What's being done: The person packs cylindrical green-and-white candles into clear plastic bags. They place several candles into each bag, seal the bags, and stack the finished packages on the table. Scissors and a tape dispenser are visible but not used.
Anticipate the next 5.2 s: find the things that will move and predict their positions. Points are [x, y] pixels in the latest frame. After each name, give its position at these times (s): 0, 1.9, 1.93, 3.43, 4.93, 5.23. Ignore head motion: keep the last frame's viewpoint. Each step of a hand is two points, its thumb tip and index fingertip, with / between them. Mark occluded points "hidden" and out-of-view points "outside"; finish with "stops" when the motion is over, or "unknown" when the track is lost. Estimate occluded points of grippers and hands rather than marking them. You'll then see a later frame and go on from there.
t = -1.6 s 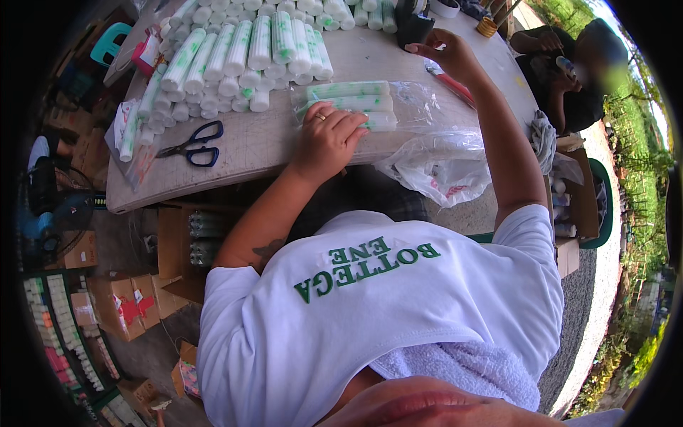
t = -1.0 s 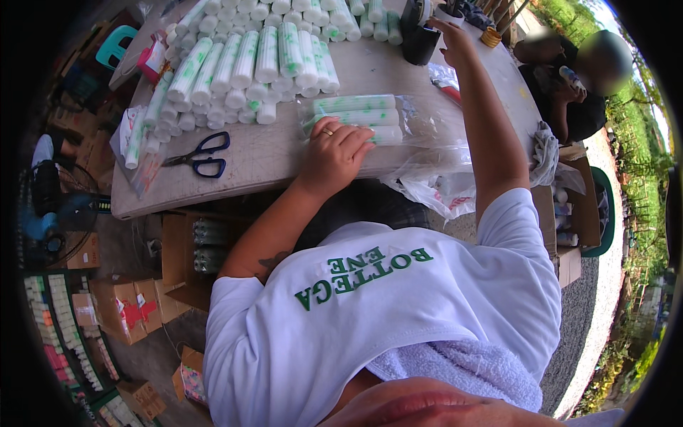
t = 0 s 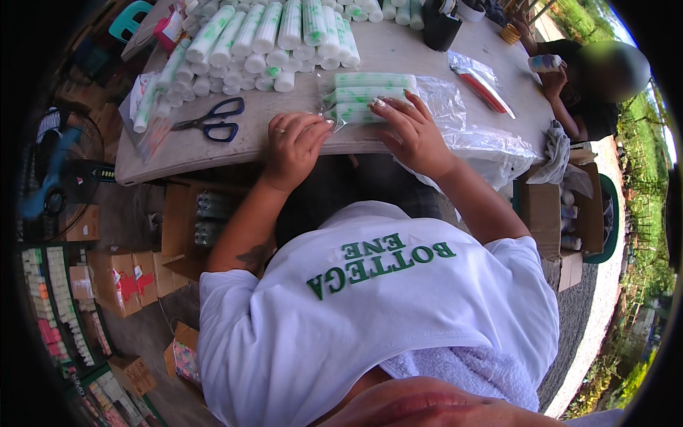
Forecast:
clear plastic bag of three green-and-white candles: [374, 97] [388, 150] [388, 150] [389, 74] [394, 80] [396, 79]
left hand: [325, 135]/[326, 125] [385, 165]/[380, 155] [384, 163]/[381, 148] [386, 55]/[348, 12] [390, 21]/[394, 4] [384, 29]/[394, 24]
right hand: [385, 131]/[377, 102] [406, 171]/[391, 158] [405, 176]/[392, 158] [401, 57]/[440, 25] [427, 26]/[425, 5] [434, 36]/[424, 27]

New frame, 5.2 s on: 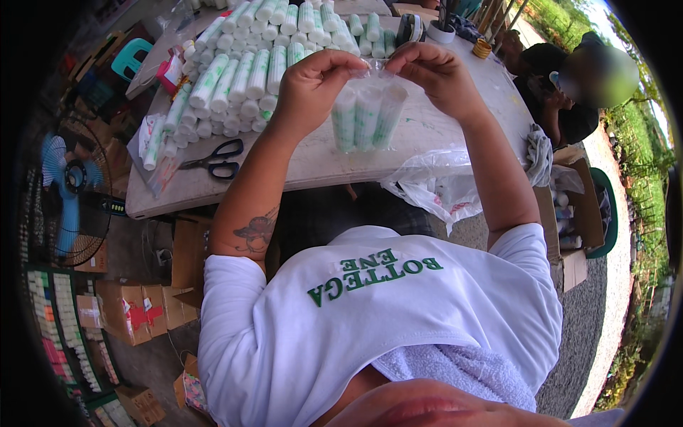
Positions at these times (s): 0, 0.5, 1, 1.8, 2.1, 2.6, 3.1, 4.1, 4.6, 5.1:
clear plastic bag of three green-and-white candles: [367, 113] [368, 114] [367, 115] [366, 117] [368, 121] [367, 118] [365, 116] [368, 119] [372, 116] [383, 112]
left hand: [352, 70]/[361, 64] [358, 76]/[363, 63] [351, 88]/[361, 87] [350, 91]/[360, 87] [352, 101]/[354, 100] [355, 91]/[358, 80] [355, 93]/[356, 82] [349, 103]/[356, 83] [371, 115]/[371, 87] [375, 122]/[378, 103]
right hand: [396, 69]/[386, 62] [391, 77]/[391, 70] [391, 72]/[388, 71] [386, 72]/[384, 74] [382, 89]/[381, 83] [383, 88]/[381, 82] [389, 90]/[381, 83] [400, 103]/[388, 91] [408, 121]/[389, 99] [417, 36]/[421, 47]

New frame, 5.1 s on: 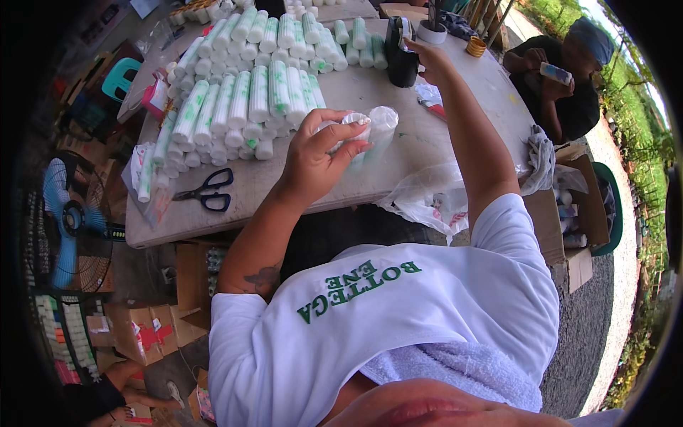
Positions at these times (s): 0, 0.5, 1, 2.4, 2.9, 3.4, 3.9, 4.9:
clear plastic bag of three green-and-white candles: [369, 137] [368, 134] [363, 136] [361, 122] [362, 114] [360, 117] stops
left hand: [362, 147]/[362, 128] [360, 143]/[361, 126] [362, 144]/[361, 126] [349, 132]/[346, 112] [350, 130]/[345, 111] [357, 133]/[342, 115] [362, 131]/[339, 115] [366, 134]/[351, 104]
right hand: [402, 39]/[408, 49] [407, 70]/[408, 70] [382, 114]/[393, 112] [403, 60]/[398, 62] [373, 112]/[390, 109] [398, 37]/[404, 47] [401, 64]/[400, 68] [357, 115]/[376, 112]

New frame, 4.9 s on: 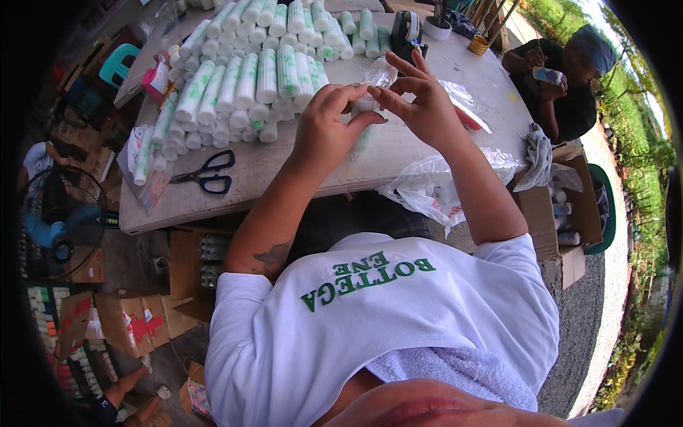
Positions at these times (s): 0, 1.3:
clear plastic bag of three green-and-white candles: [369, 105] [378, 115]
left hand: [377, 119]/[367, 87] [421, 219]/[442, 175]
right hand: [370, 99]/[388, 99] [394, 132]/[402, 117]

